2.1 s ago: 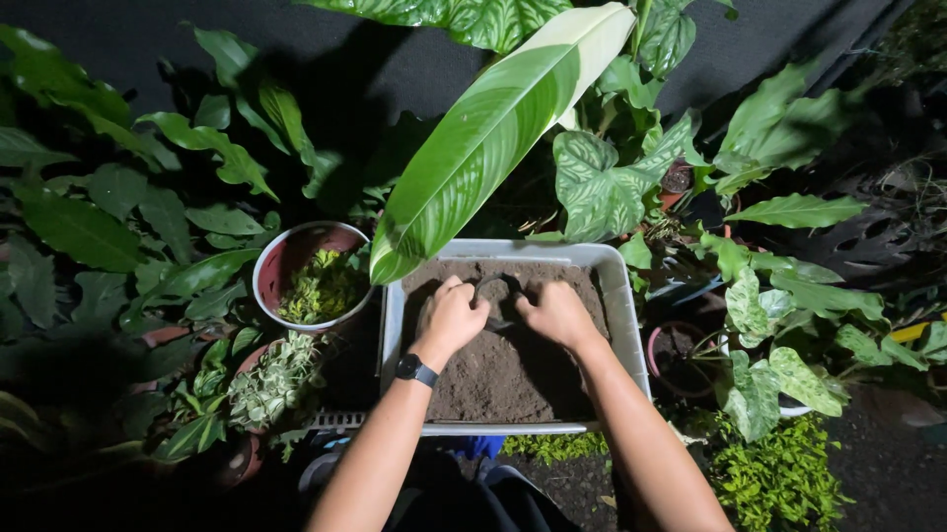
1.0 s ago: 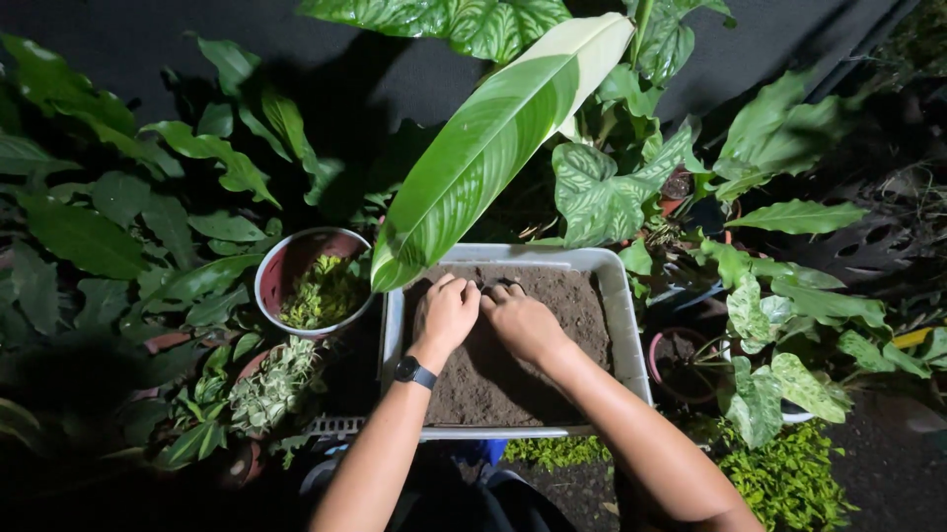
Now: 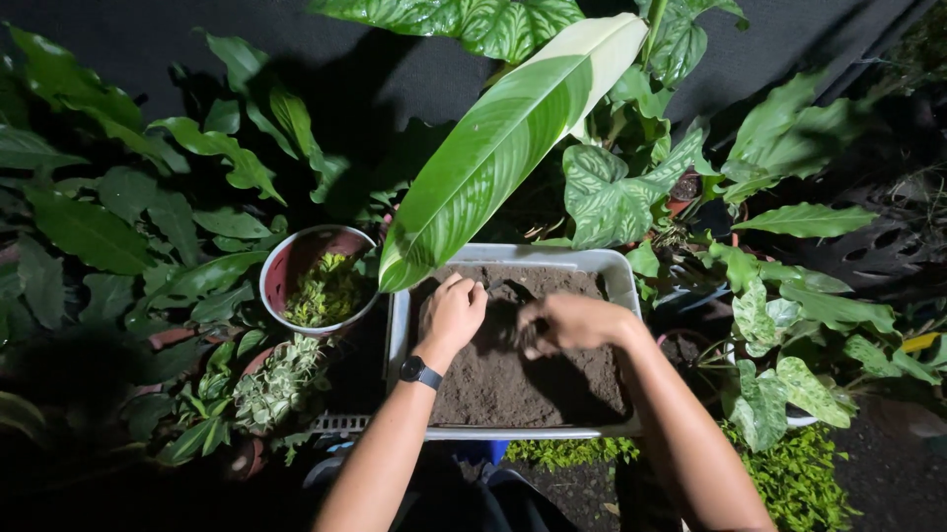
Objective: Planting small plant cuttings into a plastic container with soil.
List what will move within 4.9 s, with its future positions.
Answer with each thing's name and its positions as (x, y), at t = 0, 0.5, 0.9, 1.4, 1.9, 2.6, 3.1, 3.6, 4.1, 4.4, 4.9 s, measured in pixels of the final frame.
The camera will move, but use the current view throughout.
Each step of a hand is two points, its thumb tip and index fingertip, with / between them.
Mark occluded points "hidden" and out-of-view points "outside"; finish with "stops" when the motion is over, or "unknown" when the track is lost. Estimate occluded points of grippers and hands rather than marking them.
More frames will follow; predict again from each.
left hand: (480, 284)/(472, 297) (487, 303)/(475, 311) (485, 300)/(473, 309) (486, 297)/(475, 307) (487, 298)/(475, 306) (487, 301)/(476, 308) (487, 300)/(477, 308) (490, 299)/(478, 309) (484, 290)/(472, 301) (487, 299)/(475, 309) (487, 299)/(474, 307)
right hand: (531, 355)/(520, 340) (519, 304)/(538, 302) (510, 288)/(518, 283) (527, 303)/(536, 302) (529, 305)/(536, 305) (509, 319)/(508, 304) (513, 302)/(511, 282) (521, 289)/(539, 285) (530, 296)/(539, 295) (521, 297)/(528, 295) (522, 310)/(516, 289)

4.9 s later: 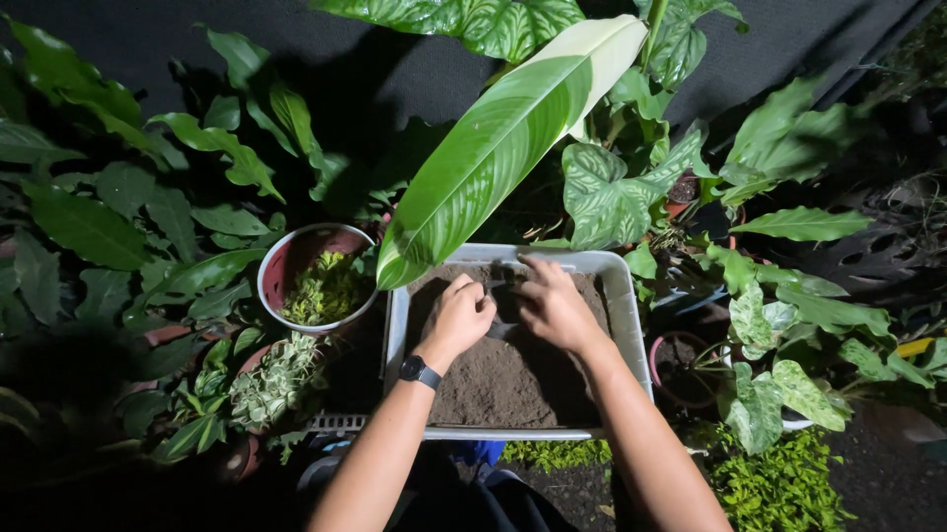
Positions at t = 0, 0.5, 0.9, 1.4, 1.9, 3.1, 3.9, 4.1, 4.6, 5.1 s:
left hand: (489, 299)/(476, 307) (488, 298)/(476, 307) (488, 299)/(476, 307) (488, 302)/(478, 307) (484, 295)/(473, 302) (476, 283)/(471, 293) (488, 292)/(477, 301) (484, 301)/(477, 302) (487, 300)/(479, 301) (473, 277)/(466, 286)
right hand: (524, 310)/(518, 289) (528, 312)/(522, 285) (549, 283)/(554, 266) (513, 295)/(527, 283) (530, 296)/(537, 297) (547, 333)/(553, 334) (540, 366)/(510, 363) (510, 314)/(503, 301) (515, 311)/(497, 302) (552, 299)/(552, 285)

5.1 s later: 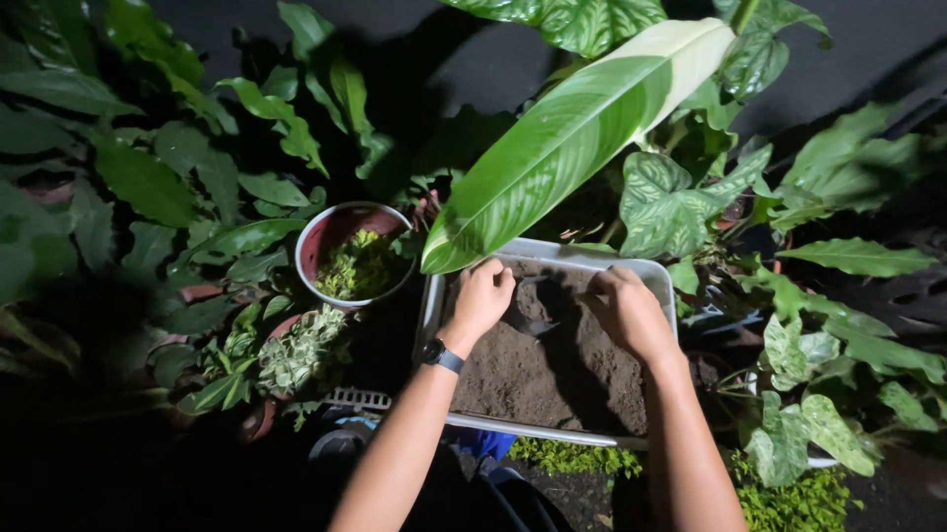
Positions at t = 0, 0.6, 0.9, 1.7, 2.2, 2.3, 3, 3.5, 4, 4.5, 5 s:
variegated two-leaf plant cutting: hidden hidden hidden (308, 326) (391, 309) (420, 306) (561, 326) (569, 326) (566, 298) (549, 283) (550, 289)
left hand: (510, 270)/(502, 279) (332, 305)/(334, 305) (350, 340)/(350, 340) (304, 331)/(301, 322) (363, 314)/(367, 304) (398, 311)/(403, 305) (539, 308)/(549, 299) (545, 306)/(552, 303) (531, 288)/(539, 276) (521, 275)/(516, 273) (530, 275)/(526, 274)
right hand: (589, 301)/(591, 287) (423, 351)/(427, 326) (412, 349)/(424, 338) (405, 350)/(420, 340) (431, 335)/(425, 322) (450, 347)/(451, 337) (550, 366)/(550, 365) (553, 368)/(554, 374) (575, 336)/(570, 333) (565, 317)/(563, 313) (536, 336)/(536, 311)

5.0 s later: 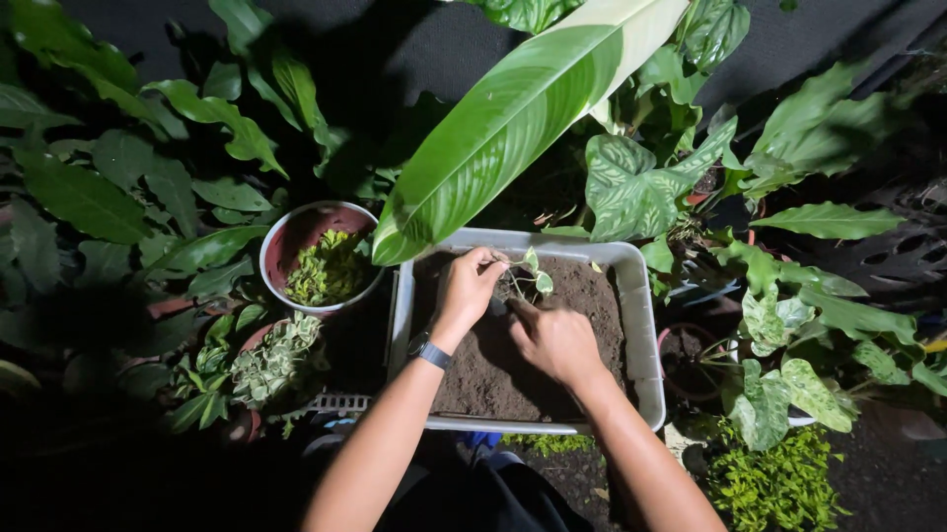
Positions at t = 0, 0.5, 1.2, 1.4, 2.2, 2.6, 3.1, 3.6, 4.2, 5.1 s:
right hand: (515, 324)/(513, 299) (522, 332)/(518, 301) (532, 413)/(519, 397) (551, 386)/(521, 388) (523, 360)/(504, 347) (567, 411)/(530, 393) (554, 285)/(545, 275) (534, 282)/(518, 272) (574, 294)/(575, 299) (519, 305)/(504, 284)

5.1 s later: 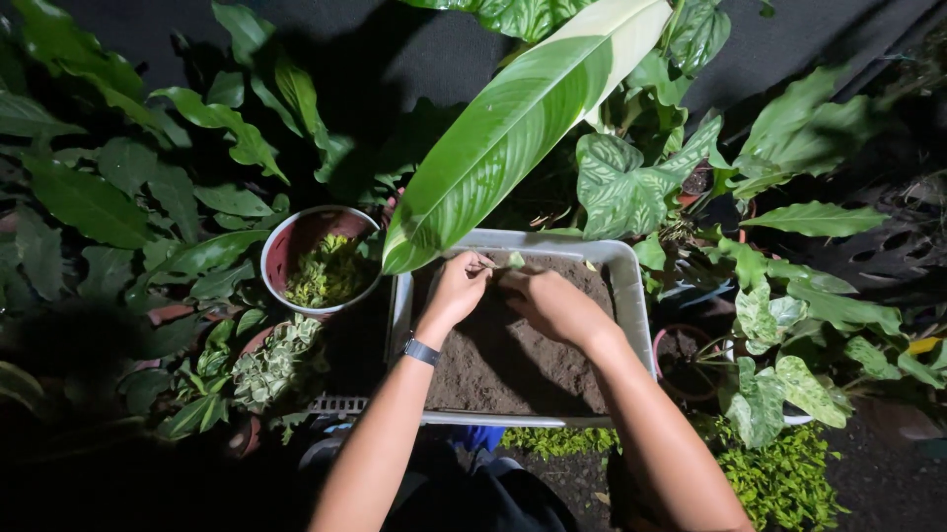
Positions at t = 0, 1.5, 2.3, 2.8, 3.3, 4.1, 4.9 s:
left hand: (489, 270)/(491, 266) (491, 285)/(477, 291) (491, 287)/(484, 286) (492, 279)/(479, 287) (495, 282)/(481, 287) (493, 283)/(477, 291) (490, 278)/(476, 284)
right hand: (512, 304)/(497, 284) (530, 282)/(532, 282) (513, 279)/(525, 265) (531, 278)/(539, 267) (521, 275)/(529, 263) (525, 280)/(528, 273) (524, 284)/(539, 267)

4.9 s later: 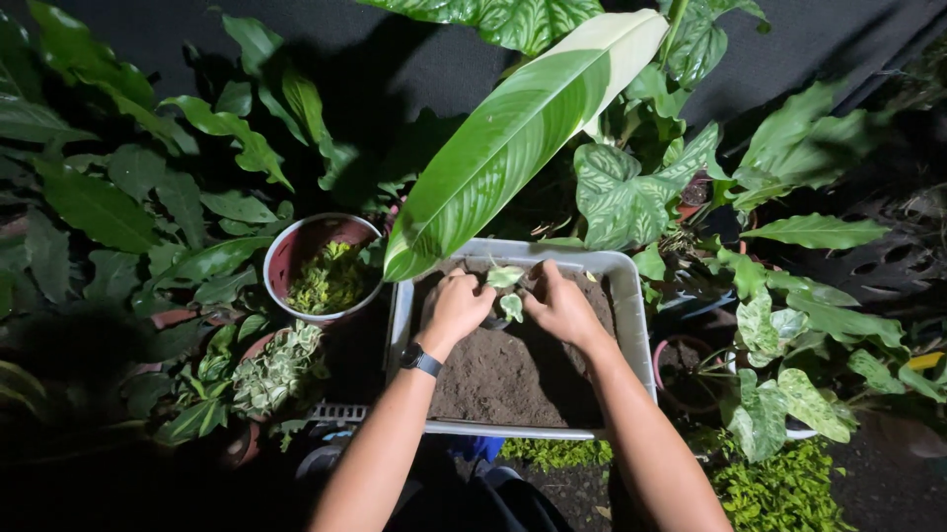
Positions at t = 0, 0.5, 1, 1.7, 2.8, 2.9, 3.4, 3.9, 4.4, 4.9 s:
left hand: (490, 289)/(477, 294) (486, 288)/(471, 295) (488, 291)/(474, 298) (482, 286)/(472, 294) (485, 288)/(468, 294) (487, 295)/(473, 300) (491, 283)/(486, 273) (488, 285)/(477, 287) (488, 293)/(480, 288) (493, 299)/(484, 293)
right hand: (524, 295)/(539, 278) (520, 297)/(530, 276) (521, 295)/(531, 285) (529, 299)/(532, 295) (528, 301)/(530, 291) (528, 301)/(529, 292) (530, 304)/(526, 294) (536, 298)/(534, 295) (562, 390)/(552, 371) (561, 335)/(546, 321)

